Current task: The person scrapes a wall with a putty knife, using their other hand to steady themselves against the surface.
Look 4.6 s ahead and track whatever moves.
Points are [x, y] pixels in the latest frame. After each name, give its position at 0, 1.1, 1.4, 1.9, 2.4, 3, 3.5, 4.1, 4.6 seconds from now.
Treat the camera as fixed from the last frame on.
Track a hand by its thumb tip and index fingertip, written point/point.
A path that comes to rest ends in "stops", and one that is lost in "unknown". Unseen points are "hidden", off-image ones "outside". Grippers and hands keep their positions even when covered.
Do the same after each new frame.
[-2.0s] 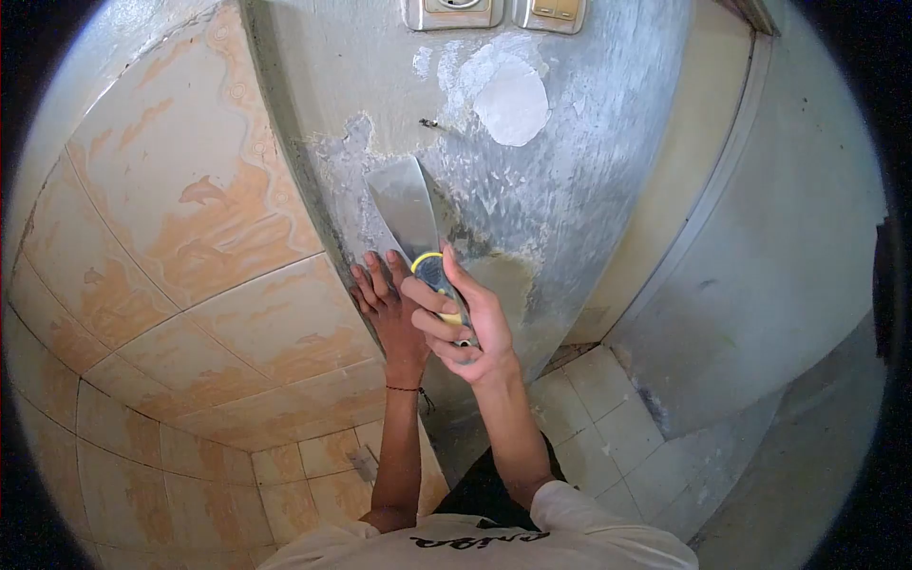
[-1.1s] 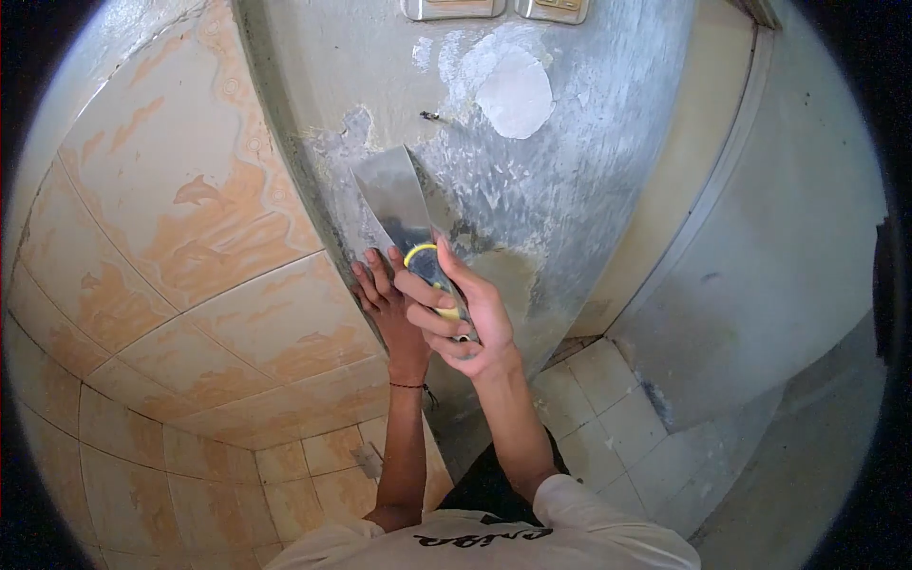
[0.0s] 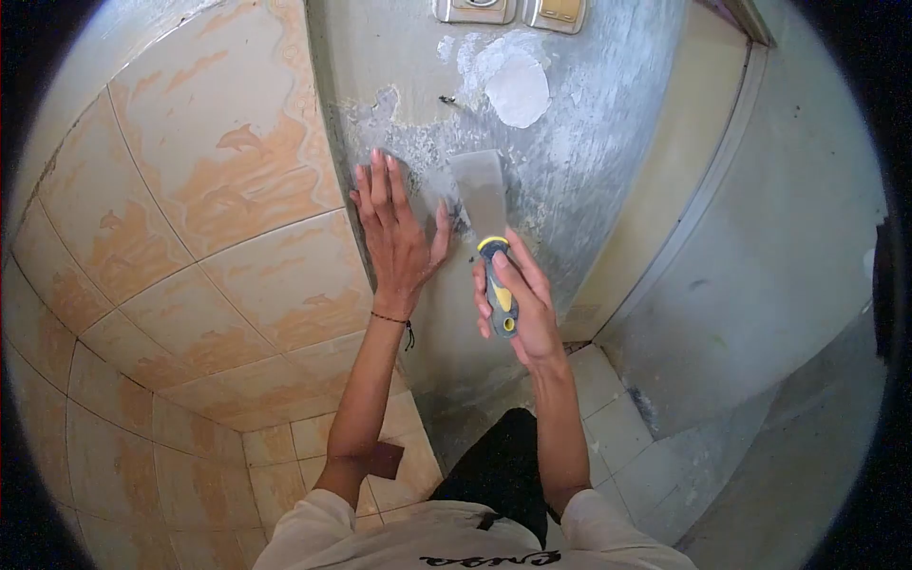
putty knife with gray and yellow handle: [492, 238] [466, 199] [463, 201] stops
right hand: [498, 254]/[490, 220] [469, 218]/[481, 176] [466, 219]/[480, 178] [463, 217]/[475, 176] [463, 218]/[474, 179] [467, 222]/[482, 182] [465, 225]/[481, 185] [463, 220]/[481, 180] [460, 217]/[477, 177]

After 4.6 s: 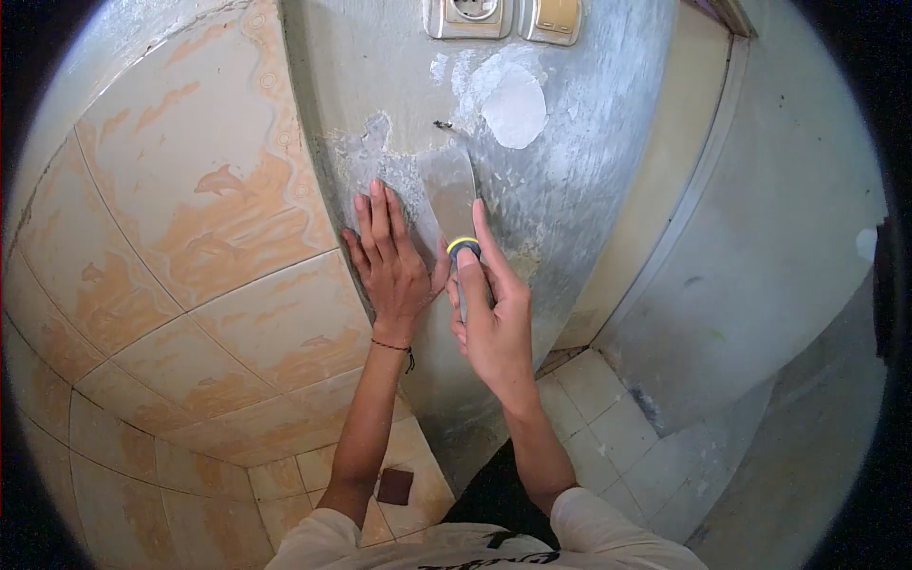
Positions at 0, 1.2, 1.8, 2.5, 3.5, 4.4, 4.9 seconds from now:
putty knife with gray and yellow handle: [462, 238] [454, 243] [459, 238] [459, 238] [462, 235] [460, 225] [473, 223]
right hand: [466, 256]/[478, 208] [458, 261]/[472, 212] [463, 258]/[475, 211] [463, 257]/[475, 209] [470, 252]/[474, 208] [472, 243]/[470, 199] [486, 238]/[483, 196]

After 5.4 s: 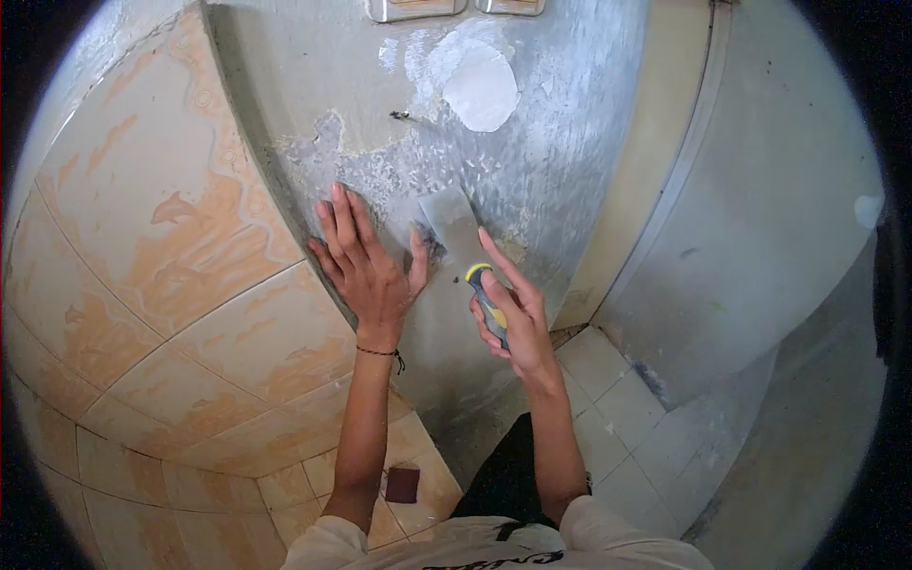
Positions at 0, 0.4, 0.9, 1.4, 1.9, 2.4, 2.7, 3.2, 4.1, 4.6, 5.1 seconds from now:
putty knife with gray and yellow handle: [476, 265] [474, 218] [479, 201] [477, 204] [475, 200] [468, 210] [466, 210] [461, 215] [469, 215] [455, 245] [463, 271]
right hand: [486, 271]/[483, 233] [487, 229]/[483, 189] [483, 220]/[493, 175] [479, 225]/[489, 179] [475, 220]/[491, 171] [472, 229]/[486, 185] [468, 226]/[485, 180] [464, 233]/[480, 185] [473, 239]/[485, 191] [463, 272]/[454, 250] [484, 290]/[461, 279]

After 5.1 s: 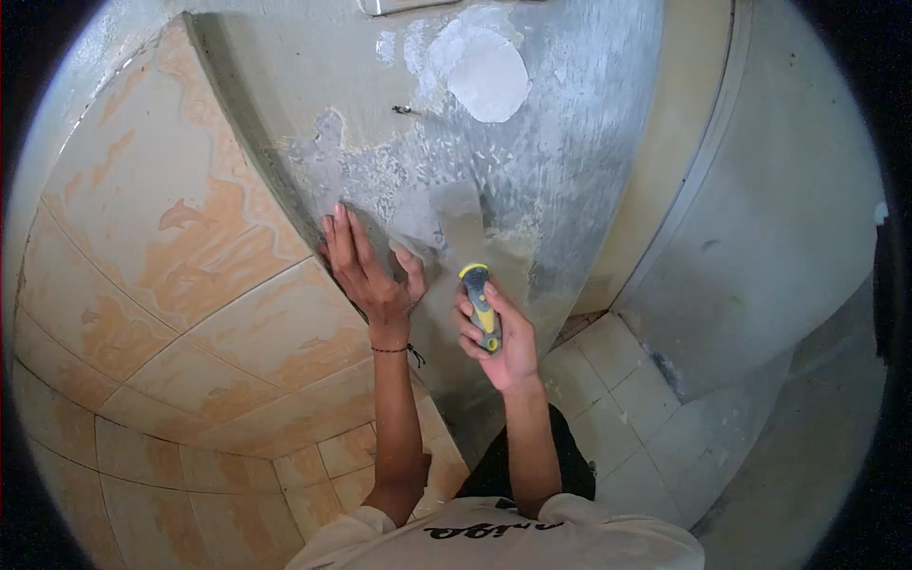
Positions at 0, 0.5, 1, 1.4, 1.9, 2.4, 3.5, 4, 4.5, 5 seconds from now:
putty knife with gray and yellow handle: [473, 265] [506, 281] [484, 295] [467, 304] stops
left hand: [394, 245]/[350, 211] [419, 252]/[377, 223] [424, 261]/[385, 225] [430, 278]/[387, 227] [434, 281]/[385, 228] [420, 276]/[384, 229] stops
right hand: [493, 285]/[471, 273] [503, 303]/[515, 268] [483, 316]/[497, 275] [470, 322]/[478, 286] stops

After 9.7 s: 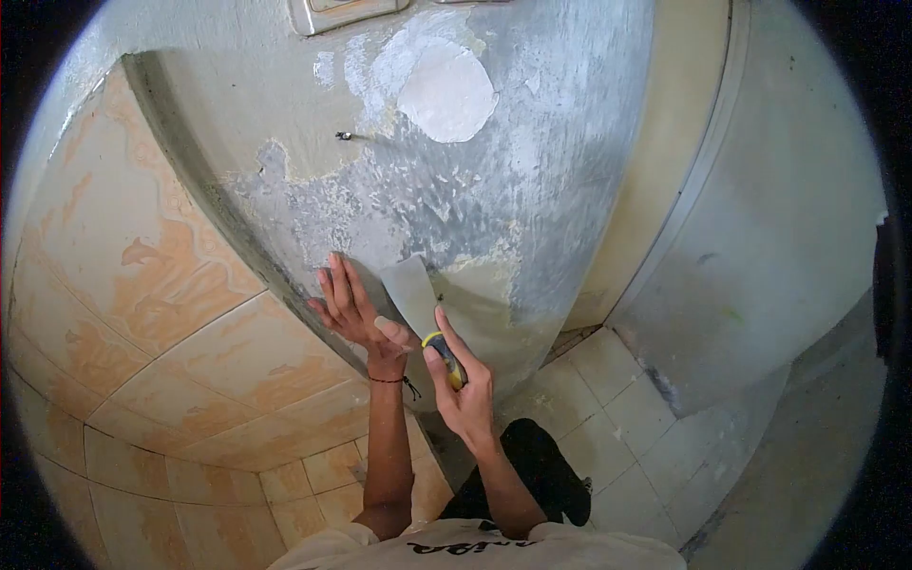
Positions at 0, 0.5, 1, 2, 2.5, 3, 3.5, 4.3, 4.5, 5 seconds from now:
putty knife with gray and yellow handle: [429, 332] [429, 334] [427, 332] [424, 335] [451, 328] [476, 327] [478, 307] [484, 311] [479, 314] [403, 318]
right hand: [432, 353]/[446, 310] [432, 353]/[443, 315] [429, 351]/[440, 314] [426, 354]/[436, 316] [451, 346]/[464, 310] [477, 337]/[467, 344] [480, 315]/[475, 331] [486, 315]/[477, 331] [480, 327]/[469, 331] [427, 328]/[391, 267]

